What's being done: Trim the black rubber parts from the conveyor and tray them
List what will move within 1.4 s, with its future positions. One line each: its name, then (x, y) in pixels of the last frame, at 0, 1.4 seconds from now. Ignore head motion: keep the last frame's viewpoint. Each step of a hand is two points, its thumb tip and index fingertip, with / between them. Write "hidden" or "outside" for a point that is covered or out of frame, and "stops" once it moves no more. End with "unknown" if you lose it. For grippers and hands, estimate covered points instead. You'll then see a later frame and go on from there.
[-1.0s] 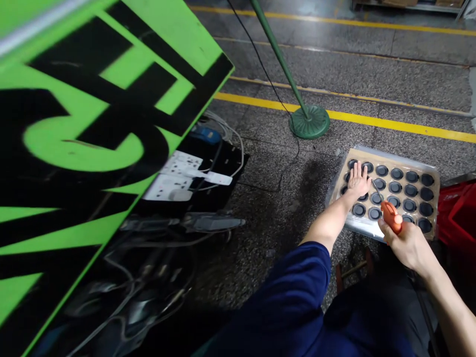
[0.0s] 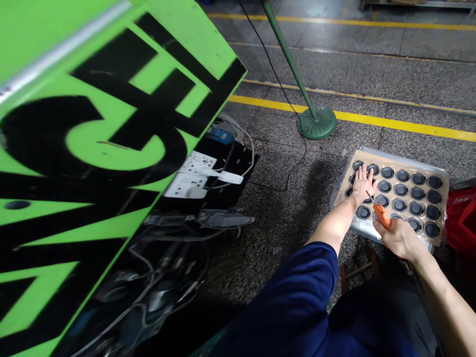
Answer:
orange air blow gun: (382, 215) (365, 231)
left hand: (378, 181)/(372, 169) (376, 203)/(371, 187)
right hand: (376, 222)/(383, 236) (360, 236)/(370, 244)

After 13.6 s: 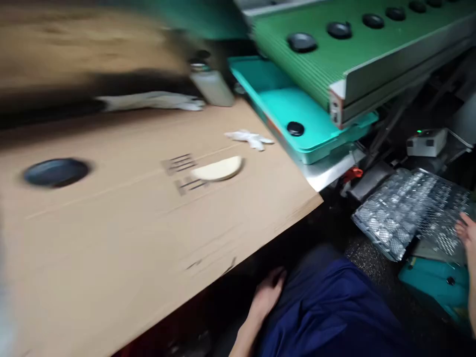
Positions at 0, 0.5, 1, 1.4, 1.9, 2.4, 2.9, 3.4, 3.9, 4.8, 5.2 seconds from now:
cream half-round sponge: (218, 170) (218, 170) (218, 170) (218, 170) (218, 170) (218, 170) (218, 170) (218, 170) (218, 170) (218, 170) (193, 155)
left hand: (287, 269)/(288, 266) (306, 341)/(268, 260) unknown

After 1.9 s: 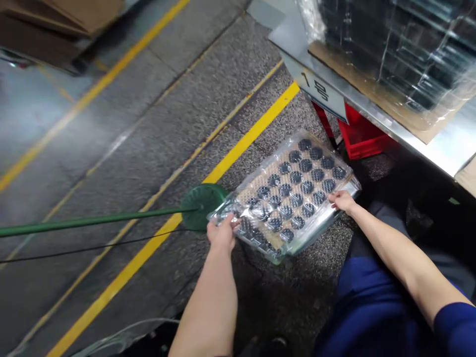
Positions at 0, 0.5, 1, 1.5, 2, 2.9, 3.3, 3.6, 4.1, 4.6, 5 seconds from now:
clear plastic tray: (284, 198) (291, 194) (297, 193) (299, 189) (294, 191) hidden hidden hidden hidden hidden hidden
left hand: (233, 215)/(222, 216) (246, 218)/(239, 216) (250, 215)/(251, 218) (249, 215)/(250, 219) unknown
right hand: (324, 196)/(332, 200) (325, 194)/(332, 201) (329, 192)/(335, 197) (331, 192)/(334, 199) (344, 209)/(347, 214) outside outside outside unknown

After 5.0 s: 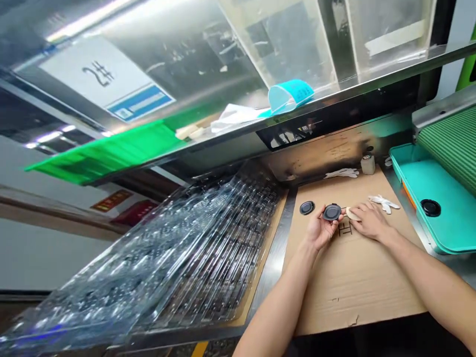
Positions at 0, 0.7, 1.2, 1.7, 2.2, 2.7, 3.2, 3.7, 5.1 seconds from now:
round black rubber part: (332, 211) (321, 210) (320, 212) (325, 213) (321, 213) (322, 214) (320, 219) (324, 223) (329, 222)
small white cloth: (385, 203) (385, 203) (385, 202) (380, 156) (375, 145) (369, 150) (346, 211) (349, 212) (350, 212)
left hand: (327, 205)/(339, 207) (313, 204)/(328, 206) (315, 205)/(331, 206) (322, 203)/(337, 210) (321, 202)/(335, 209) (321, 202)/(335, 208) (319, 204)/(335, 215) (325, 207)/(334, 216) (328, 206)/(337, 217)
right hand: (353, 219)/(350, 213) (351, 219)/(349, 210) (360, 206)/(360, 201) (374, 158)/(374, 156) (370, 150)/(371, 151) (364, 149)/(366, 151) (334, 211)/(336, 214) (338, 212)/(341, 215) (342, 212)/(342, 215)

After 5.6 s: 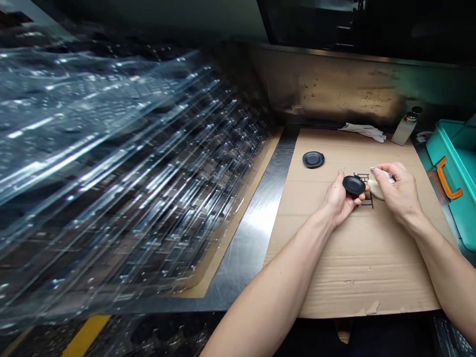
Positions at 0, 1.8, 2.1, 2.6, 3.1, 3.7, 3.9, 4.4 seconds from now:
round black rubber part: (353, 184) hidden (355, 190) (355, 187) (351, 181) (347, 175) (352, 179) (345, 183)
cream half-round sponge: (376, 189) (376, 189) (376, 189) (376, 189) (376, 189) (379, 174) (345, 184) (350, 182)
small white cloth: (383, 178) (362, 190) (363, 191) (402, 170) (402, 169) (410, 192) stops
right hand: (375, 171)/(371, 171) (363, 188)/(355, 189) (364, 188)/(357, 189) (389, 168)/(383, 169) (397, 166)/(393, 165) (370, 185)/(369, 174) (346, 190)/(345, 180) (351, 187)/(351, 177)

